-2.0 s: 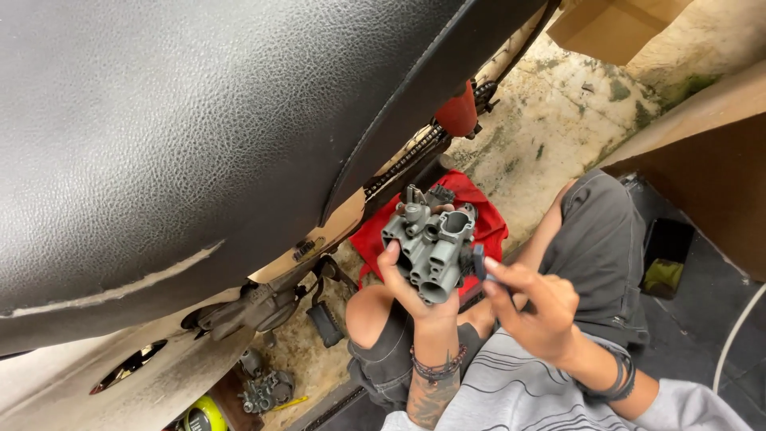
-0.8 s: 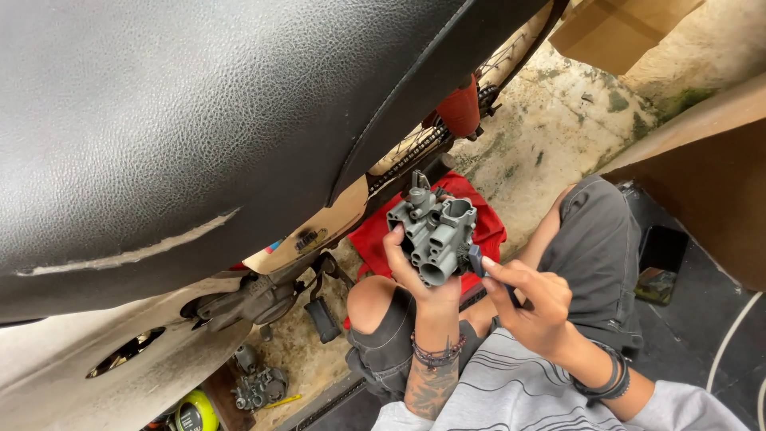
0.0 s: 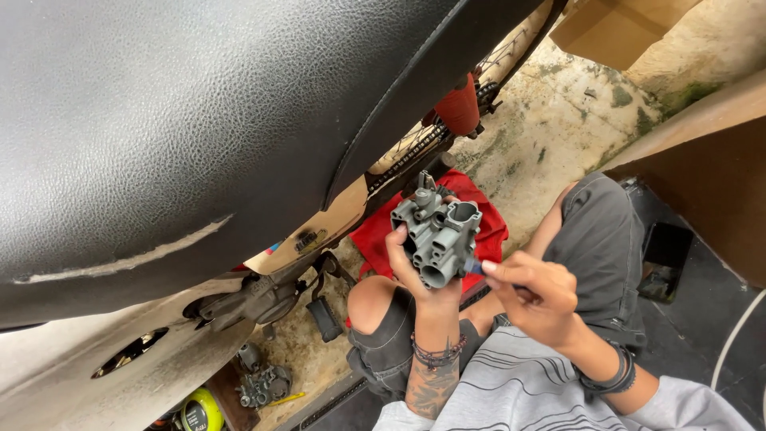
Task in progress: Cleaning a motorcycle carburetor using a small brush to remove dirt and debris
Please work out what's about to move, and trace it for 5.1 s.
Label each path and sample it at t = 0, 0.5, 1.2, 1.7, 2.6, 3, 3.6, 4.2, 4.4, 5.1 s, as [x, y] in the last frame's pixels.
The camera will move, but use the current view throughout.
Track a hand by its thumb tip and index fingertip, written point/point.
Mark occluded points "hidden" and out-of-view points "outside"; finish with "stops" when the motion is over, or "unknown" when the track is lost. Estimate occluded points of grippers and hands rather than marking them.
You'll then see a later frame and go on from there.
gray metal carburetor body: [438, 235] [441, 238] [443, 217] [438, 218] [441, 217] [483, 214] [457, 218] [470, 211] [465, 221] [450, 238]
small blue brush: [479, 268] [486, 266] [527, 235] [565, 214] [624, 288] [563, 247] [526, 248] [516, 241] [548, 204] [494, 259]
left hand: [398, 225]/[417, 198] [403, 218]/[419, 196] [431, 214]/[431, 199] [421, 225]/[425, 197] [401, 207]/[424, 185] [438, 203]/[481, 176] [422, 221]/[458, 183] [451, 211]/[423, 195] [456, 218]/[415, 196] [450, 248]/[418, 206]
right hand: [489, 270]/[480, 269] [494, 266]/[485, 266] [508, 244]/[504, 249] [550, 225]/[554, 206] [615, 277]/[638, 257] [578, 259]/[551, 230] [505, 261]/[519, 248] [517, 246]/[519, 242] [551, 224]/[554, 220] [496, 267]/[502, 262]

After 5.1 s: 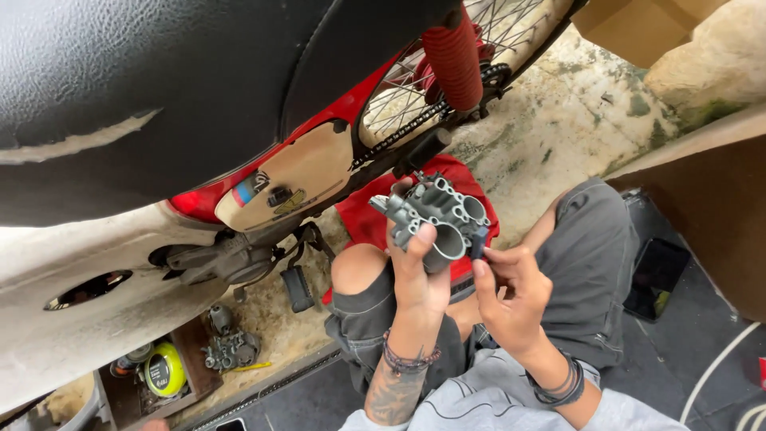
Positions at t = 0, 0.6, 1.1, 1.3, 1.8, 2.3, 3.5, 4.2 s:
gray metal carburetor body: [436, 219] [438, 214] [457, 221] [471, 238] [480, 244] [474, 256] [479, 264] [482, 264]
small blue brush: [479, 248] [508, 193] [533, 232] [566, 222] [600, 209] [592, 209] [573, 234] [565, 249]
left hand: [434, 227]/[408, 184] [451, 226]/[412, 190] [487, 246]/[444, 191] [497, 268]/[461, 199] [514, 277]/[475, 207] [487, 304]/[470, 219] [502, 306]/[481, 232] [504, 305]/[483, 228]
right hand: [480, 256]/[487, 251] [510, 215]/[511, 211] [519, 229]/[524, 223] [532, 226]/[549, 215] [524, 228]/[567, 200] [543, 246]/[579, 219] [539, 275]/[566, 250] [550, 248]/[568, 254]

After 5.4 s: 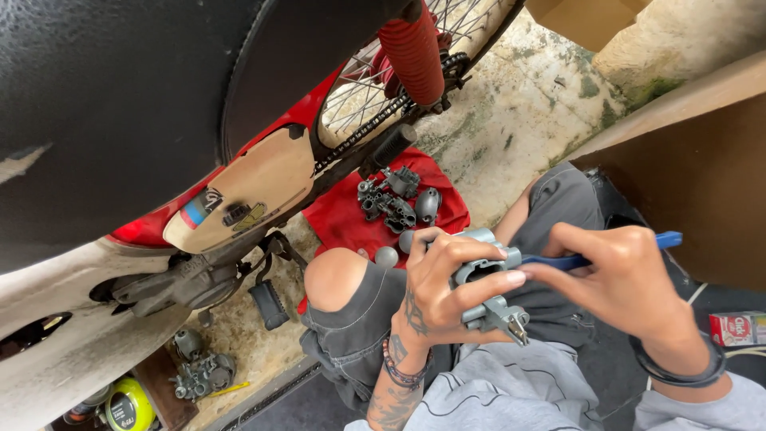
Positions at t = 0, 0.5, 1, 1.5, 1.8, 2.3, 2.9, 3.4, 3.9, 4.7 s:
gray metal carburetor body: [488, 283] [493, 287] [491, 290] [486, 285] [485, 284] [470, 278] [437, 264] [441, 262] [436, 275] [448, 294]
small blue brush: [574, 260] [563, 272] [570, 277] [582, 273] [562, 275] [555, 250] [603, 214] [550, 217] [502, 237] [501, 231]
left hand: [534, 321]/[522, 276] [537, 329]/[527, 284] [534, 315]/[530, 301] [532, 321]/[526, 283] [528, 318]/[509, 270] [512, 298]/[466, 235] [465, 298]/[409, 191] [441, 302]/[412, 180] [415, 318]/[393, 198] [437, 341]/[404, 169]
right hand: [535, 271]/[560, 263] [532, 289]/[553, 282] [534, 301]/[560, 292] [549, 293]/[575, 285] [528, 271]/[551, 278] [535, 242]/[555, 254] [580, 209]/[602, 213] [525, 228]/[551, 219] [496, 244]/[516, 243] [492, 237]/[511, 236]

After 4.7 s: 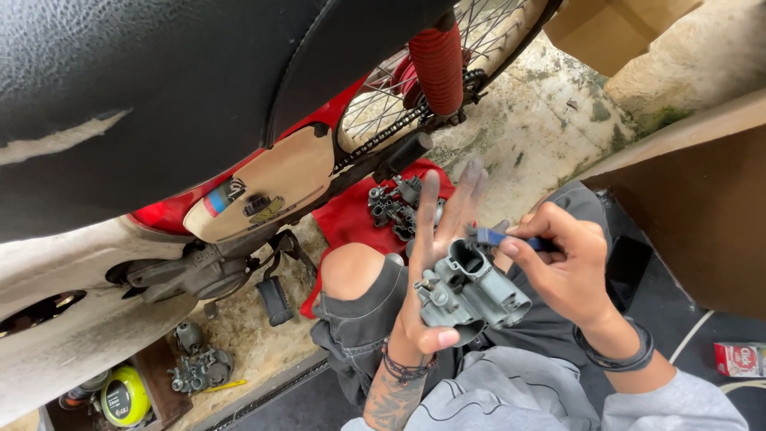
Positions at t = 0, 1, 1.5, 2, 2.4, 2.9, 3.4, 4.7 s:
gray metal carburetor body: [470, 291] [472, 283] [474, 282] [467, 263] [480, 249] [457, 252] [465, 258] [501, 299]
small blue brush: [515, 241] [556, 221] [559, 228] [535, 245] [573, 244] [531, 251] [543, 252] [575, 271]
left hand: [459, 334]/[433, 172] [465, 313]/[441, 171] [476, 315]/[447, 171] [469, 283]/[435, 167] [470, 287]/[458, 179] [466, 285]/[439, 187] [491, 296]/[450, 198] [526, 336]/[501, 231]
right hand: [505, 246]/[524, 246] [525, 251]/[546, 247] [519, 263]/[544, 257] [496, 271]/[500, 231] [508, 220]/[507, 230] [537, 267]/[533, 249] [552, 255]/[547, 244] [575, 295]/[568, 271]

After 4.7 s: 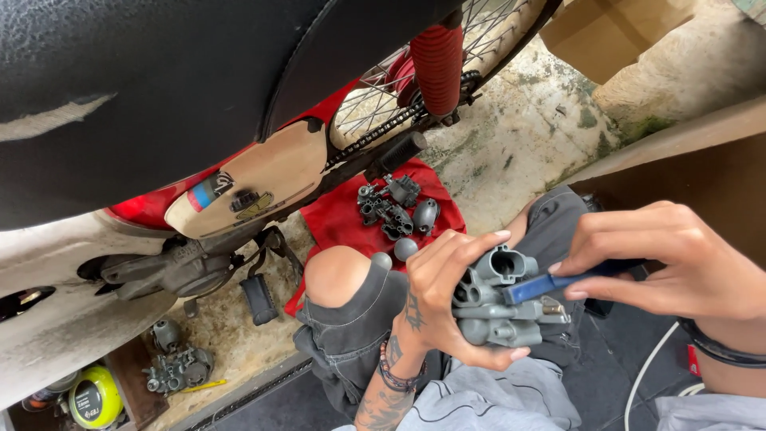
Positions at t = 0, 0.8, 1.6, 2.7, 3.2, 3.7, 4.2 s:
gray metal carburetor body: [503, 302] [508, 316] [498, 300] [502, 289] [505, 283] [505, 283] [510, 275]
small blue brush: [574, 277] [538, 304] [548, 286] [603, 262] [572, 275] [640, 260] [590, 309]
left hand: [526, 340]/[506, 234] [527, 357]/[524, 246] [520, 344]/[508, 231] [527, 307]/[514, 239] [526, 307]/[520, 237] [537, 308]/[498, 232] [538, 321]/[482, 208]
right hand: [574, 300]/[568, 276] [574, 313]/[557, 299] [570, 297]/[558, 287] [584, 274]/[566, 260] [586, 285]/[589, 265] [604, 288]/[611, 224] [525, 285]/[546, 269]

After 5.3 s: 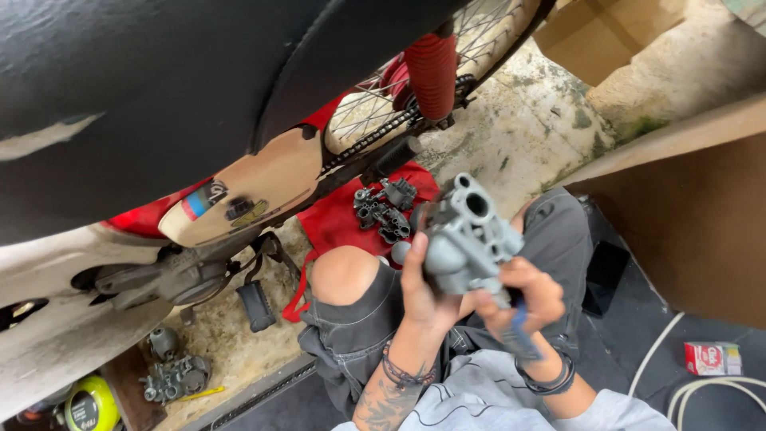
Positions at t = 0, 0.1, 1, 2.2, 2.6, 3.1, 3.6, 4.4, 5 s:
gray metal carburetor body: [468, 239] [450, 246] [469, 260] [453, 256] [441, 250] [440, 252] [438, 251] [459, 273] [458, 268]
small blue brush: [521, 323] [492, 320] [519, 260] [505, 271] [491, 279] [499, 275] [493, 274] [527, 254] [516, 270]
left hand: [419, 232]/[438, 195] [407, 233]/[426, 203] [453, 267]/[458, 219] [445, 267]/[449, 219] [433, 260]/[436, 213] [426, 262]/[432, 214] [429, 266]/[429, 217] [456, 275]/[462, 230] [443, 283]/[456, 231]
right hand: [471, 292]/[491, 275] [447, 312]/[476, 274] [509, 270]/[513, 245] [502, 284]/[503, 265] [494, 290]/[485, 271] [504, 289]/[498, 265] [501, 286]/[490, 265] [526, 255]/[523, 233] [513, 272]/[514, 253]

